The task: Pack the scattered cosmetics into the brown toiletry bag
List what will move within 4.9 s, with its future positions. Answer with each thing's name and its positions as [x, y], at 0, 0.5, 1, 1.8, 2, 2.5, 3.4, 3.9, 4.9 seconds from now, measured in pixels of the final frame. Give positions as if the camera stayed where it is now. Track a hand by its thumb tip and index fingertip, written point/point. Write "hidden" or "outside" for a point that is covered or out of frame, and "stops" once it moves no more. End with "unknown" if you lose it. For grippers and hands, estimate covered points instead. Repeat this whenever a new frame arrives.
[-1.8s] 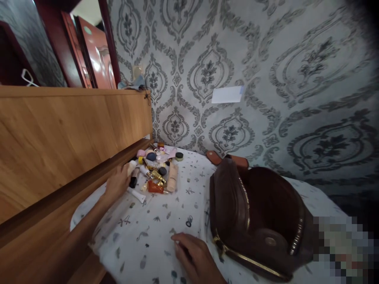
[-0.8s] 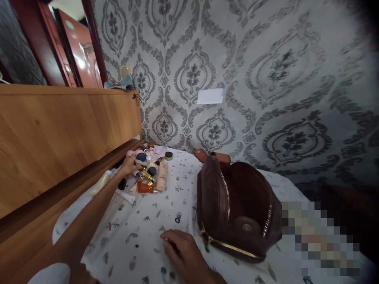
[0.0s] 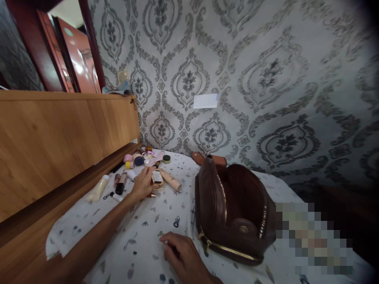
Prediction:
square glittery compact: [157, 177] [157, 180] [157, 180] [150, 169] [141, 167] [147, 174] [174, 196] [176, 199] [175, 200]
peach foundation tube: [171, 181] [170, 179] [170, 179] [168, 180] [164, 174] stops
left hand: [157, 184]/[157, 168] [159, 169]/[158, 168] [164, 161]/[163, 158] [153, 174]/[151, 163] [145, 171]/[141, 162] [151, 182]/[147, 166] [172, 197]/[174, 182] [170, 199]/[173, 185] [168, 211]/[181, 207]

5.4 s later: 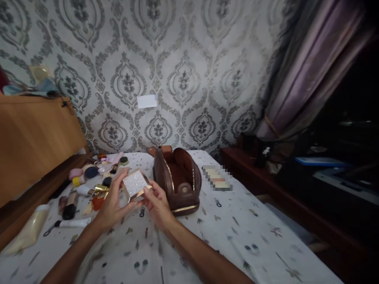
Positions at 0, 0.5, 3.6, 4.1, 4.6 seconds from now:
square glittery compact: [136, 184] [161, 174] hidden hidden [171, 169]
left hand: [136, 197]/[128, 171] [158, 188]/[148, 160] [181, 192]/[183, 191] [176, 192]/[183, 195] [177, 193]/[183, 196]
right hand: [145, 188]/[143, 182] [174, 179]/[168, 171] unknown

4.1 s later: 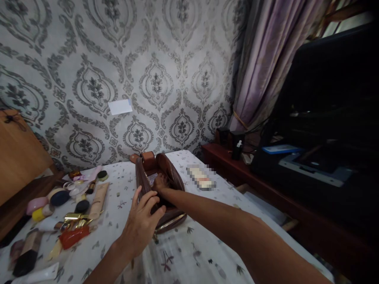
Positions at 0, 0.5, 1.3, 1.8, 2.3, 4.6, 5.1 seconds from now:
right hand: [147, 173]/[148, 170] [145, 181]/[150, 171] [147, 180]/[150, 172] [150, 185]/[156, 172] unknown

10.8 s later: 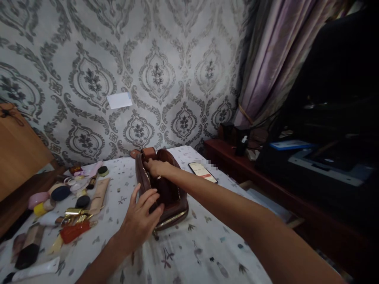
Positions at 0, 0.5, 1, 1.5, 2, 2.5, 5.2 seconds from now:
left hand: [159, 208]/[163, 207] [158, 208]/[164, 206] [156, 214]/[164, 206] [131, 216]/[136, 202] [105, 207]/[102, 198] [96, 213]/[105, 200] [93, 170]/[89, 169]

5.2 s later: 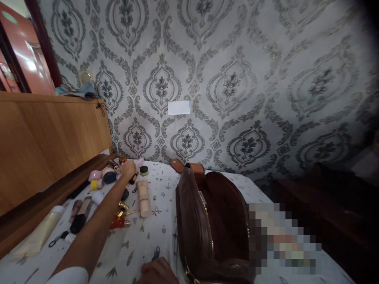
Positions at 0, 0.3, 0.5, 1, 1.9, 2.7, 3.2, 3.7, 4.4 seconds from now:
pink squeeze tube: [139, 163] [138, 159] [144, 161] [152, 178] [154, 186] stops
left hand: [136, 166]/[133, 164] [137, 158]/[133, 159] [139, 158]/[139, 162] [153, 190]/[154, 190] [131, 177]/[127, 173] [111, 178]/[110, 170] [107, 171]/[108, 173] unknown

